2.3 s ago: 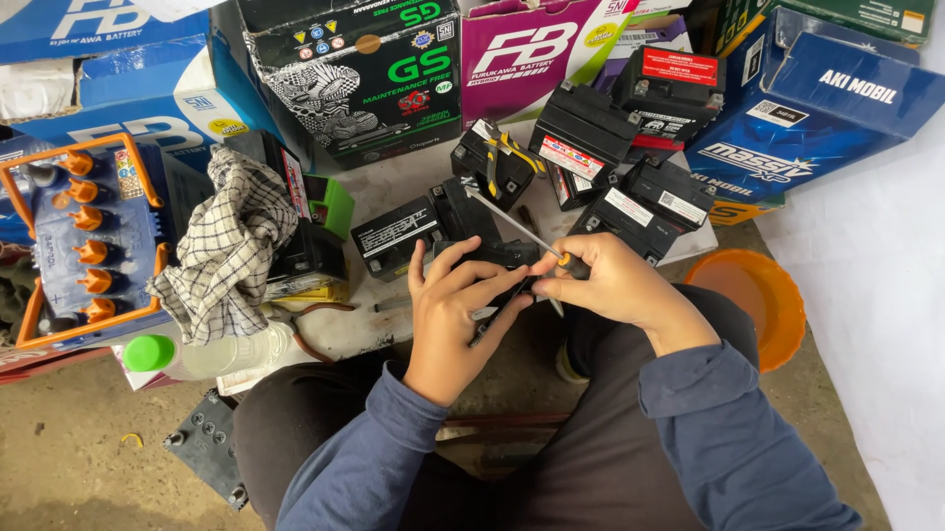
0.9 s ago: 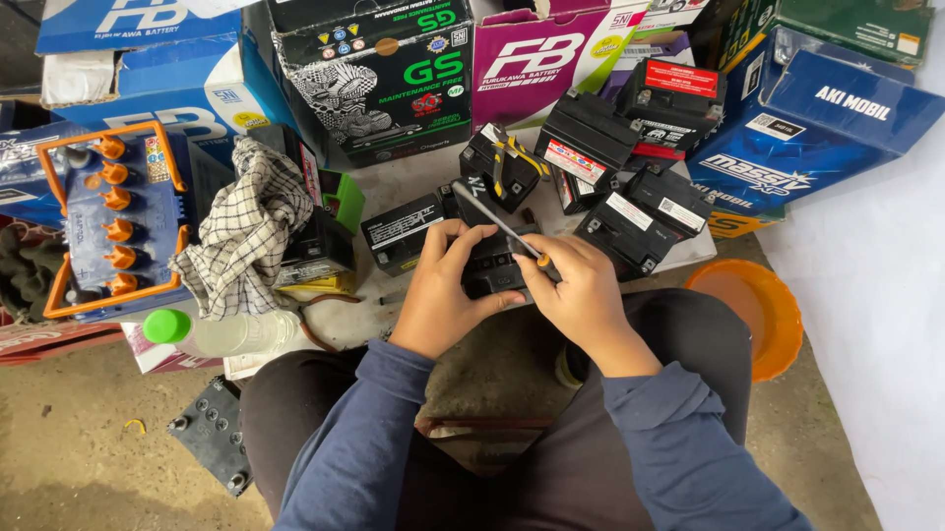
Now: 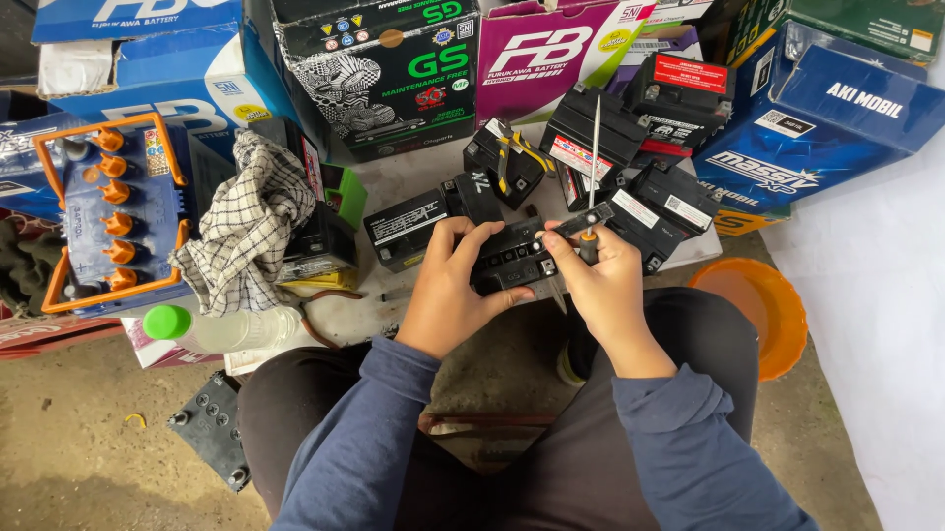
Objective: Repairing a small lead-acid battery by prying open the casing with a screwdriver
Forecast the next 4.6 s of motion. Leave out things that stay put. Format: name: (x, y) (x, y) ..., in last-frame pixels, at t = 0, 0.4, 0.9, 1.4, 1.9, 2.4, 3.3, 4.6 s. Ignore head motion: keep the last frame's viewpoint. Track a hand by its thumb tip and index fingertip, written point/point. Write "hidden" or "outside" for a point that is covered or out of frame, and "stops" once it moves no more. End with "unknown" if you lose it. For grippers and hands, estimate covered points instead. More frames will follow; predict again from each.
screwdriver with black and yellow handle: (592, 186) (580, 184) (585, 179) (568, 197) (536, 202) (523, 192) (505, 193) (496, 205)
black battery cover strip: (571, 226) (568, 223) (572, 216) (566, 222) (564, 231) (556, 218) (527, 228) (507, 232)
left hand: (527, 295)/(497, 223) (526, 292)/(497, 223) (524, 290)/(498, 223) (533, 286)/(492, 222) (541, 296)/(493, 226) (509, 336)/(479, 184) (519, 327)/(469, 191) (541, 329)/(468, 225)
right hand: (549, 234)/(550, 228) (542, 231)/(541, 223) (547, 231)/(546, 225) (538, 239)/(544, 224) (532, 238)/(543, 228) (528, 224)/(530, 219) (507, 237)/(511, 219) (515, 238)/(530, 240)

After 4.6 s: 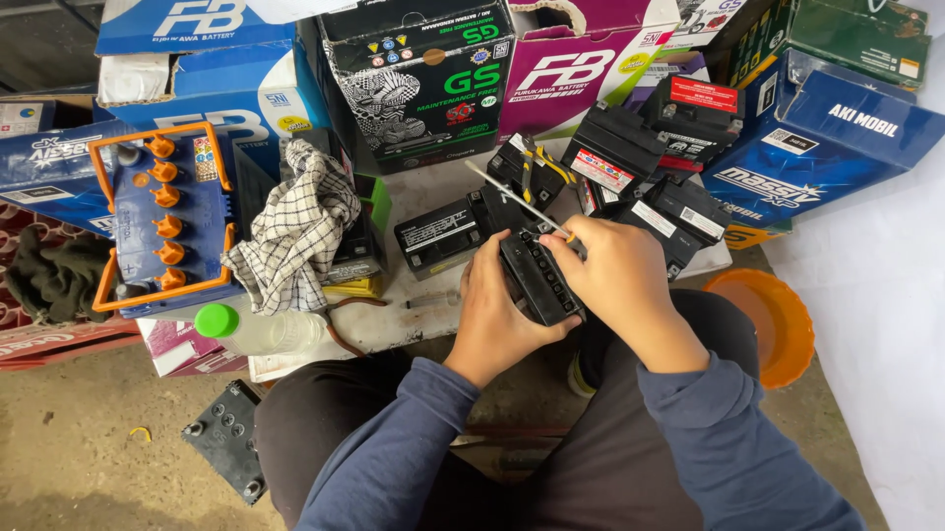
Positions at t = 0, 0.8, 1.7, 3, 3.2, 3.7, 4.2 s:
screwdriver with black and yellow handle: (533, 211) (524, 207) (507, 227) (507, 222) (506, 223) (551, 204) (592, 163)
small black lead-acid battery: (540, 277) (546, 278) (540, 282) (543, 272) (543, 271) (543, 263) (558, 250)
black battery cover strip: (543, 236) hidden hidden hidden hidden (551, 221) (579, 216)
left hand: (576, 328)/(506, 229) (575, 330)/(509, 229) (583, 322)/(500, 229) (568, 326)/(511, 223) (568, 328)/(514, 223) (558, 330)/(506, 216) (555, 229)/(563, 212)
right hand: (552, 242)/(565, 244) (552, 234)/(550, 210) (524, 238)/(537, 243) (543, 227)/(541, 227) (542, 225)/(544, 228) (572, 223)/(571, 213) (595, 201)/(598, 199)

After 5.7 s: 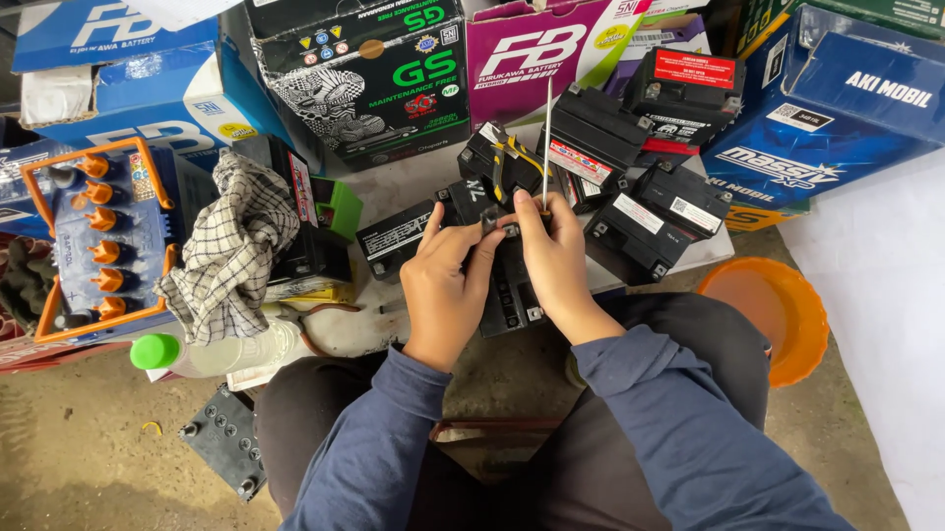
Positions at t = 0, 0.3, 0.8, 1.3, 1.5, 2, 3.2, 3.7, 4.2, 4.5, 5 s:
black battery cover strip: (492, 218) (491, 214) (501, 192) (490, 178) (490, 176) (476, 176) (461, 164) (500, 164) (492, 168) (501, 176) (527, 187)
left hand: (496, 231)/(491, 227) (500, 227)/(497, 225) (505, 217)/(512, 216) (496, 202)/(507, 215) (496, 200)/(506, 217) (487, 197)/(499, 219) (479, 182)/(494, 195) (502, 184)/(507, 184) (499, 203)/(506, 183) (488, 218)/(498, 180) (485, 226)/(505, 193)

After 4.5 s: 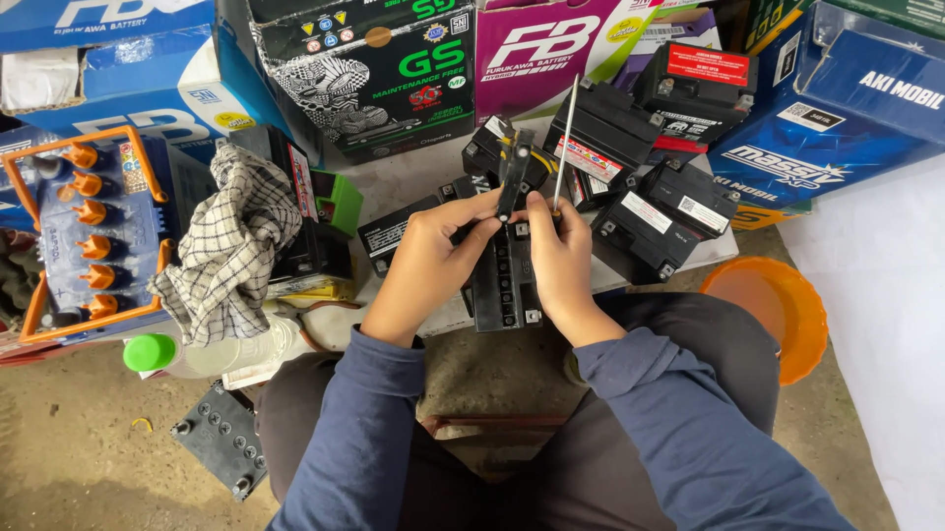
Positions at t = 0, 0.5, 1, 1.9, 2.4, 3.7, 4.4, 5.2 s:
screwdriver with black and yellow handle: (563, 156) (564, 150) (564, 153) (560, 155) (543, 136) (521, 276) (592, 145) (553, 122)
black battery cover strip: (514, 176) (541, 187) (554, 243) (495, 158) (517, 175) (533, 280) (556, 191) (532, 173)
left hand: (499, 219)/(511, 180) (496, 227)/(518, 194) (513, 233)/(534, 227) (504, 189)/(507, 184) (480, 213)/(498, 195) (502, 246)/(500, 215) (499, 247)/(499, 218) (505, 236)/(507, 207)
right hand: (532, 193)/(523, 219) (535, 204)/(526, 223) (530, 197)/(523, 221) (536, 199)/(523, 222) (493, 199)/(509, 172) (510, 253)/(504, 249) (538, 193)/(535, 186) (521, 182)/(529, 181)

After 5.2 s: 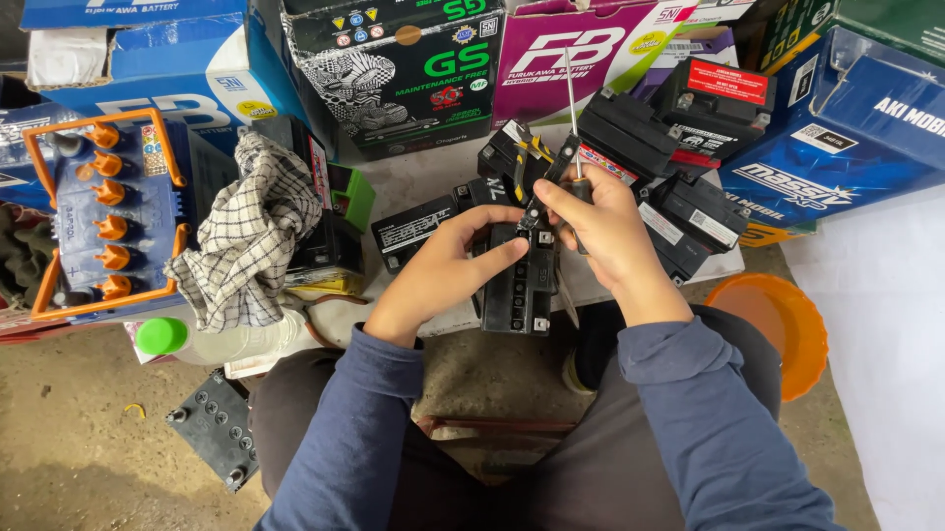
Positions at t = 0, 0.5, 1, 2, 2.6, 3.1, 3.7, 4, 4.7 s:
screwdriver with black and yellow handle: (574, 130) (592, 121) (637, 140) (590, 119) (509, 268) (564, 211) (592, 181) (568, 160) (492, 188)
black battery cover strip: (551, 178) (557, 172) (583, 199) (555, 177) (529, 274) (537, 277) (538, 277) (547, 264) (540, 249)
left hand: (523, 240)/(526, 211) (529, 220)/(534, 205) (530, 221)/(533, 200) (520, 211)/(533, 196) (513, 226)/(522, 213) (524, 235)/(525, 221) (525, 237)/(524, 215) (523, 242)/(528, 213) (462, 209)/(466, 189)
right hand: (539, 187)/(547, 187) (539, 184)/(553, 184) (568, 195)/(588, 201) (547, 174)/(558, 172) (543, 289)/(526, 293) (567, 270)/(557, 272) (564, 258)/(568, 235) (557, 243)/(553, 194) (524, 205)/(512, 188)

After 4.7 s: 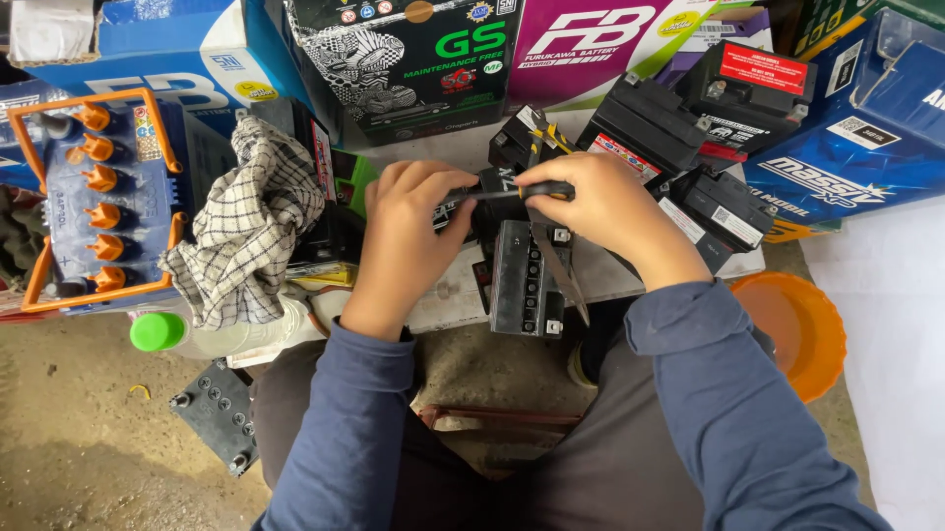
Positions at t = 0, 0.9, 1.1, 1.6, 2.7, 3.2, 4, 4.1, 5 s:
screwdriver with black and yellow handle: (502, 193) (475, 191) stops
black battery cover strip: (552, 261) (552, 261) (533, 218) hidden hidden (564, 222) (560, 212) (565, 213) (567, 223)
left hand: (468, 203)/(473, 183) (485, 222)/(494, 195) (487, 221)/(506, 201) (533, 245)/(541, 216) (537, 248)/(543, 218) (530, 244)/(538, 216) (529, 245)/(536, 221) (531, 245)/(537, 221) (530, 247)/(527, 202)
right hand: (534, 200)/(521, 181) (546, 171)/(542, 160) (522, 235)/(534, 213) (550, 245)/(555, 239) (543, 236)/(566, 235) (552, 217)/(569, 230) (549, 200)/(572, 226) (555, 200)/(572, 228) (557, 233)/(574, 225)

